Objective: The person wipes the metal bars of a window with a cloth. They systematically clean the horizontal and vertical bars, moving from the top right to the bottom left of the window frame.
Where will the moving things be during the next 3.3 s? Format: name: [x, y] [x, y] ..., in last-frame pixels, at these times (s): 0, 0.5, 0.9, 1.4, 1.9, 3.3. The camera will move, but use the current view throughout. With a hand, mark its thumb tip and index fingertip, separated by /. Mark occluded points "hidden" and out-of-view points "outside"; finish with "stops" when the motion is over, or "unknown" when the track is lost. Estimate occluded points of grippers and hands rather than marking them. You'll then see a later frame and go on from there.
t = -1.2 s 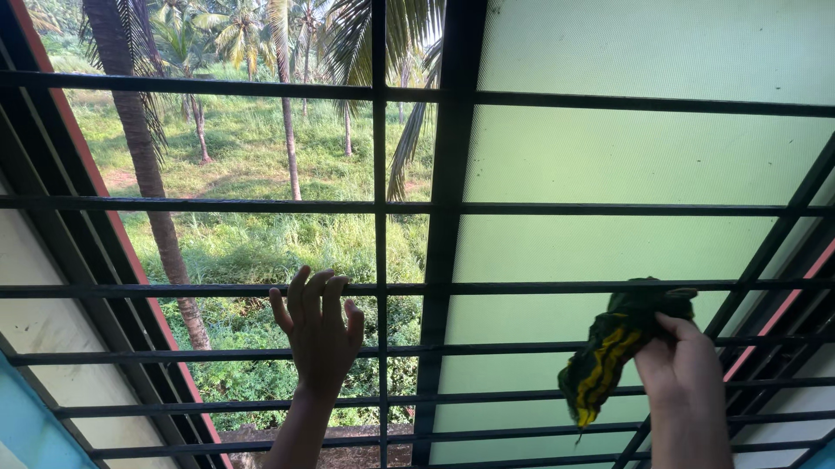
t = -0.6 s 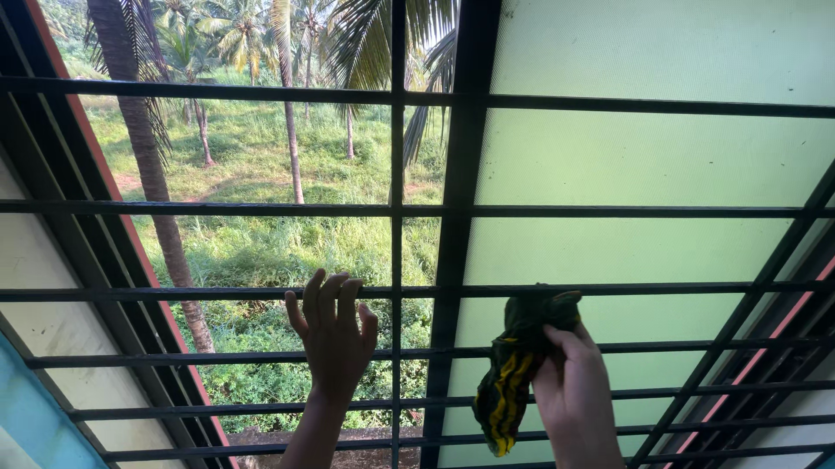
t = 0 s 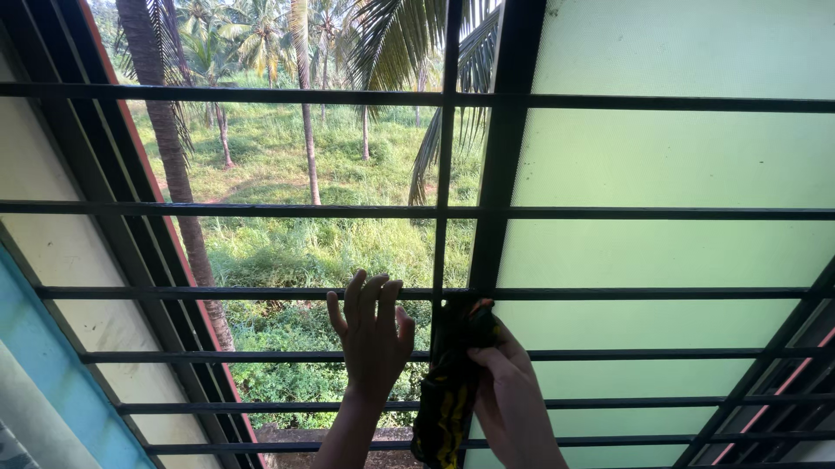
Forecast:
dark green and yellow cloth: [451, 373] [457, 354] [497, 356] [617, 348] [668, 331] [652, 412]
right hand: [476, 344]/[468, 317] [475, 313]/[474, 296] [528, 317]/[521, 295] [664, 318]/[658, 286] [734, 309]/[725, 289] [680, 361]/[693, 324]

